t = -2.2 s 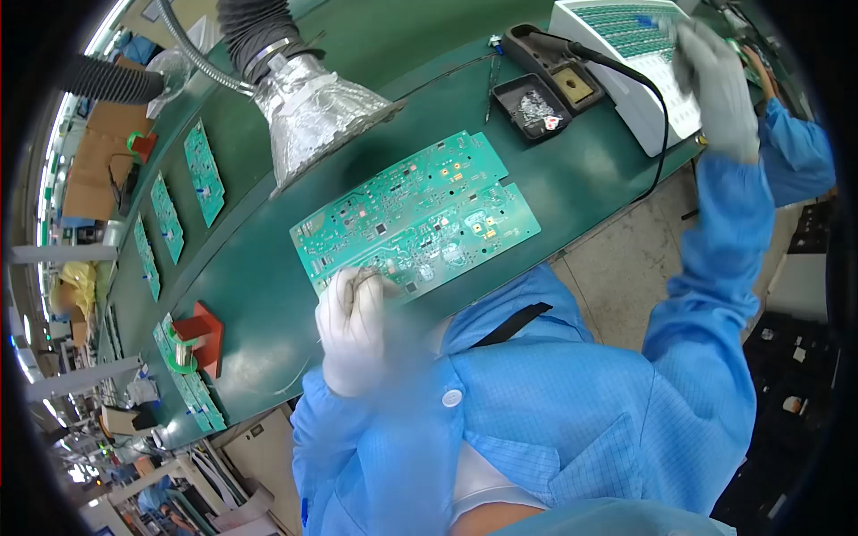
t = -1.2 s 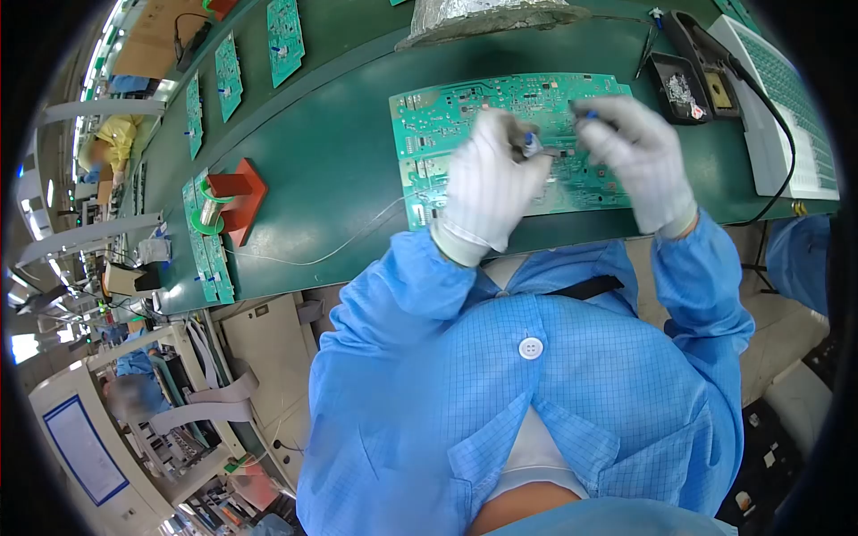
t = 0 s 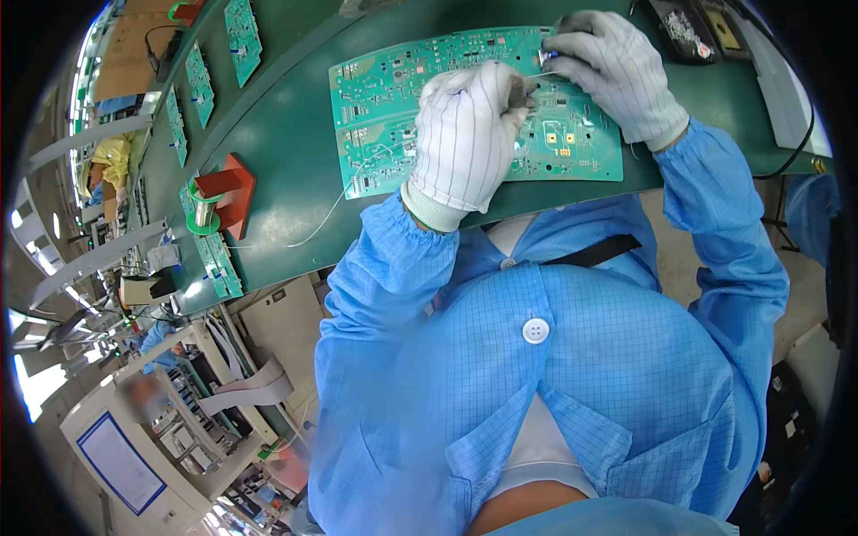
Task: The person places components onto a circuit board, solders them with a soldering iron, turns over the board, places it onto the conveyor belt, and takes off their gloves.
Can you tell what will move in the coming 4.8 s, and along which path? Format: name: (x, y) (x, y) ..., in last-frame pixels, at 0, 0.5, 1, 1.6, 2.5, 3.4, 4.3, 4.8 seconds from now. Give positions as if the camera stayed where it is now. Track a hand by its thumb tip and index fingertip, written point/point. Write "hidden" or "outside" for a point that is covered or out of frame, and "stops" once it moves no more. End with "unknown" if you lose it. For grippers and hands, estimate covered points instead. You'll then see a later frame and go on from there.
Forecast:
rotary encoder with blue shaft: (520, 99) (566, 141) (568, 145) (566, 133) (565, 138) stops
thin silver solder wire: (331, 212) (351, 196) (354, 196) (328, 220) (332, 226) (330, 228) (301, 226) (328, 298)
left hand: (525, 114)/(514, 94) (553, 145)/(570, 126) (555, 144)/(570, 137) (561, 145)/(556, 128) (511, 145)/(507, 127) (507, 149)/(503, 131) (428, 265)/(395, 251) (395, 316)/(388, 306)
right hand: (560, 60)/(553, 34) (551, 67)/(558, 48) (552, 66)/(559, 48) (603, 84)/(590, 60) (581, 150)/(571, 127) (565, 148)/(560, 125) unknown

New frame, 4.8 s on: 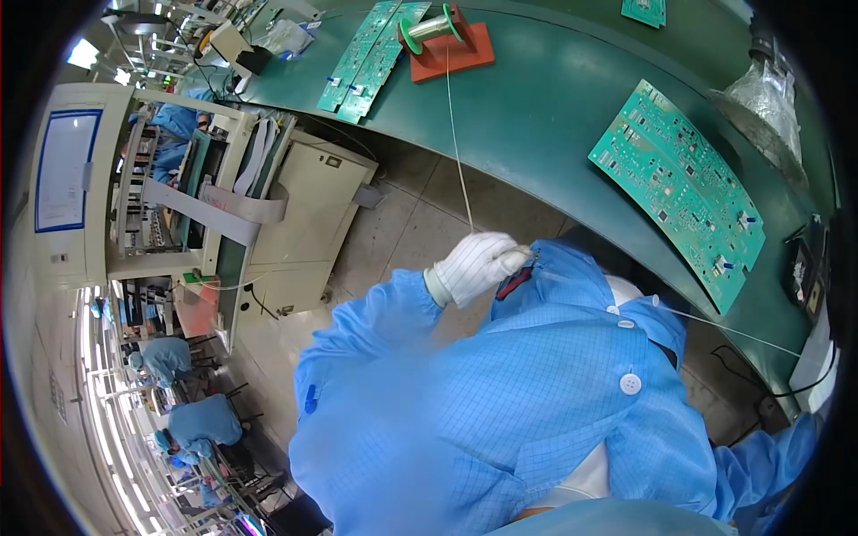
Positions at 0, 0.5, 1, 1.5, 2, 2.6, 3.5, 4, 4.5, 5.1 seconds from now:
large green circuit board: (685, 192) (685, 192) (685, 192) (680, 199) (677, 208) stops
black soldering iron: hidden hidden hidden hidden hidden (811, 287) (814, 272) stops
thin silver solder wire: (466, 201) (585, 234) (729, 294) hidden hidden (768, 195) (779, 212) (779, 220) stops
left hand: (522, 269)/(519, 256) (447, 310)/(444, 306) (707, 295)/(703, 293) (696, 227)/(694, 178) (698, 230)/(691, 189) (759, 182)/(757, 170) (775, 202)/(778, 197) (776, 207)/(780, 203) (773, 211)/(775, 201) (770, 213)/(775, 204)

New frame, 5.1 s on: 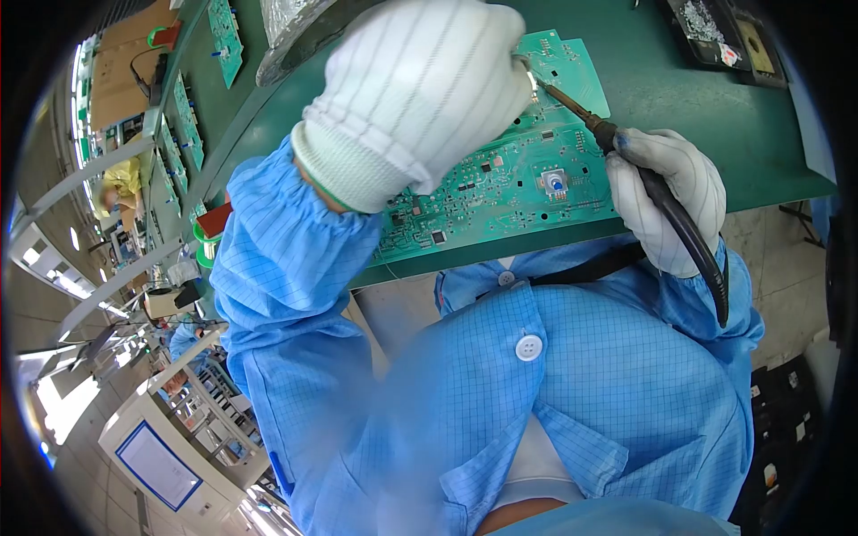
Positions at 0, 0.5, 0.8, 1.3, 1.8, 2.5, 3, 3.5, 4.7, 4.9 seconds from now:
black soldering iron: (630, 157) (629, 161) (632, 159) (643, 159) (652, 156) (660, 151) (659, 147) (659, 147) (660, 146) (667, 152)
thin silver solder wire: (526, 64) (505, 44) (511, 41) (505, 51) (329, 198) (235, 323) (237, 324) (238, 326) (242, 321) (264, 289)
left hand: (505, 64)/(491, 46) (524, 84)/(475, 53) (548, 76)/(465, 67) (541, 84)/(465, 75) (509, 83)/(463, 93) (510, 92)/(458, 101) (509, 92)/(459, 102) (504, 91)/(456, 105) (501, 97)/(460, 103) (488, 98)/(463, 95)
right hand: (611, 156)/(627, 140) (607, 158)/(625, 142) (612, 155)/(628, 139) (625, 158)/(639, 139) (640, 158)/(637, 130) (647, 152)/(648, 127) (648, 147)/(648, 126) (651, 148)/(649, 124) (646, 146)/(652, 117) (649, 147)/(653, 116)

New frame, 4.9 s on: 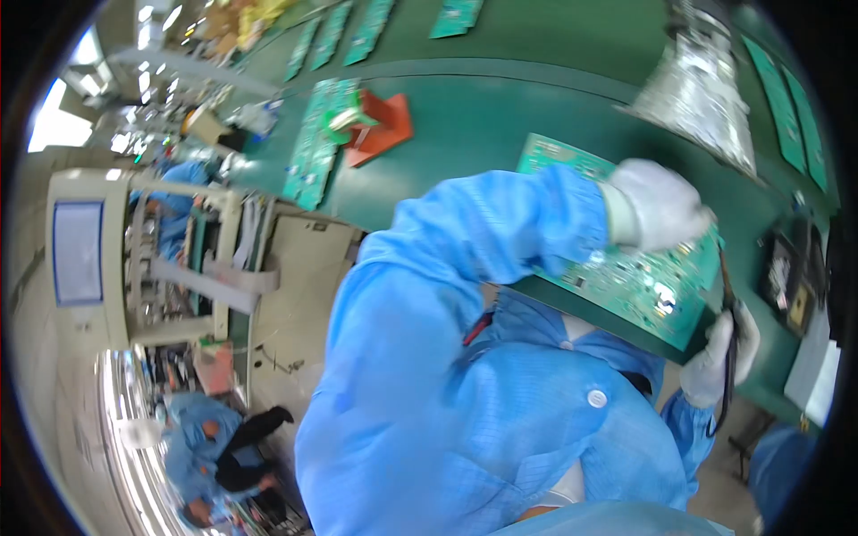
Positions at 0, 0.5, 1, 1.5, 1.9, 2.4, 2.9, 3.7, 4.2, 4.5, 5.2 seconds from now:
black soldering iron: (733, 326) (714, 342) (672, 299) (671, 299) (669, 299) (669, 299) (665, 302) (732, 313) (731, 309) (735, 309) (717, 312)
thin silver solder wire: (412, 196) (675, 218) (672, 223) (670, 226) (672, 228) (681, 233) (706, 206) (691, 203) (657, 237) stops
left hand: (691, 236)/(669, 218) (661, 208)/(651, 197) (659, 211)/(648, 199) (653, 217)/(649, 205) (655, 219)/(654, 208) (665, 224)/(664, 210) (708, 248)/(669, 196) (665, 210)/(659, 194) (644, 227)/(636, 218) (643, 228)/(635, 217) (643, 220)/(639, 210)
right hand: (727, 318)/(737, 304) (708, 327)/(719, 326) (670, 288)/(680, 278) (666, 283)/(676, 275) (663, 283)/(674, 275) (667, 288)/(678, 279) (665, 290)/(673, 280) (732, 310)/(736, 298) (727, 309)/(733, 295) (729, 311)/(732, 299) (708, 325)/(715, 311)

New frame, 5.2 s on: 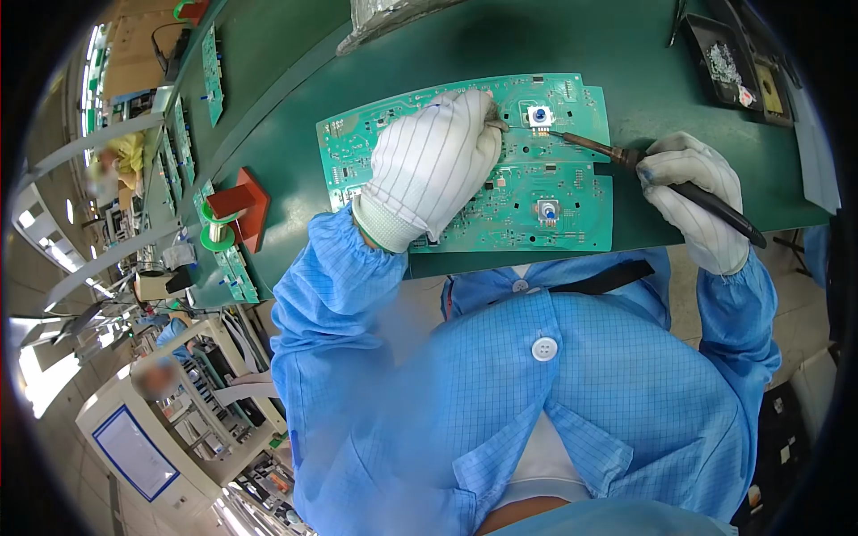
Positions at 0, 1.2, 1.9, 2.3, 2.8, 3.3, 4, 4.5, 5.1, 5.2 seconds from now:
black soldering iron: (657, 173) (655, 185) (641, 190) (645, 190) (636, 193) (635, 194) (638, 192) (649, 195) (687, 167) (663, 172)
thin silver solder wire: (521, 129) (529, 132) (527, 132) (526, 131) (523, 130) (526, 129) (525, 130) (523, 132) (514, 145) (521, 142)
left hand: (488, 125)/(475, 117) (501, 139)/(493, 129) (504, 140)/(494, 127) (500, 139)/(490, 127) (504, 140)/(491, 129) (507, 141)/(495, 124) (505, 142)/(492, 127) (496, 136)/(483, 124) (488, 163)/(473, 166) (492, 158)/(477, 163)
right hand: (654, 197)/(653, 173) (645, 204)/(642, 182) (638, 212)/(631, 188) (635, 212)/(626, 188) (629, 213)/(616, 191) (627, 214)/(614, 191) (629, 213)/(617, 190) (643, 217)/(634, 191) (689, 194)/(679, 166) (671, 199)/(661, 171)

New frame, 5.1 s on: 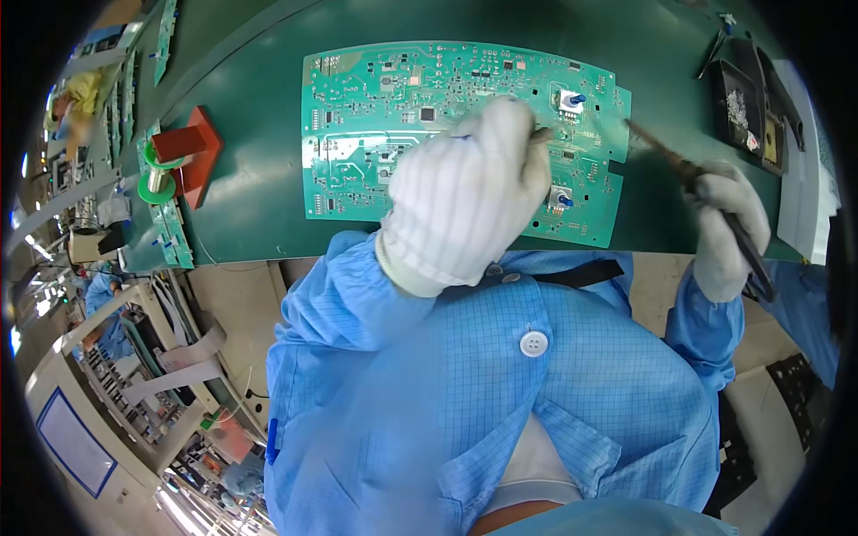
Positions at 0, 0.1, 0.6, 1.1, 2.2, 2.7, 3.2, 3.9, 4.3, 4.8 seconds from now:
large green circuit board: (463, 138) (463, 138) (463, 138) (463, 138) (463, 138) (463, 138) (463, 138) (463, 138) (463, 138) (477, 84)
black soldering iron: (706, 190) (686, 189) (672, 186) (648, 213) (751, 175) (682, 186) (681, 185) (681, 166) (685, 165) (786, 200)
thin silver solder wire: (555, 125) (562, 124) (554, 119) (559, 120) (557, 123) (558, 122) (558, 122) (560, 113) (563, 112) (567, 54)
left hand: (518, 136)/(505, 136) (522, 132)/(509, 133) (518, 127)/(503, 128) (523, 138)/(512, 127) (530, 130)/(515, 127) (532, 132)/(515, 128) (535, 133)/(515, 126) (533, 123)/(519, 118) (534, 121)/(516, 116) (556, 60)/(535, 50)
right hand: (702, 214)/(700, 187) (687, 215)/(685, 188) (671, 210)/(672, 186) (648, 221)/(652, 205) (748, 190)/(751, 169) (679, 214)/(674, 188) (678, 212)/(676, 184) (676, 188)/(669, 162) (681, 187)/(677, 164) (779, 202)/(788, 189)

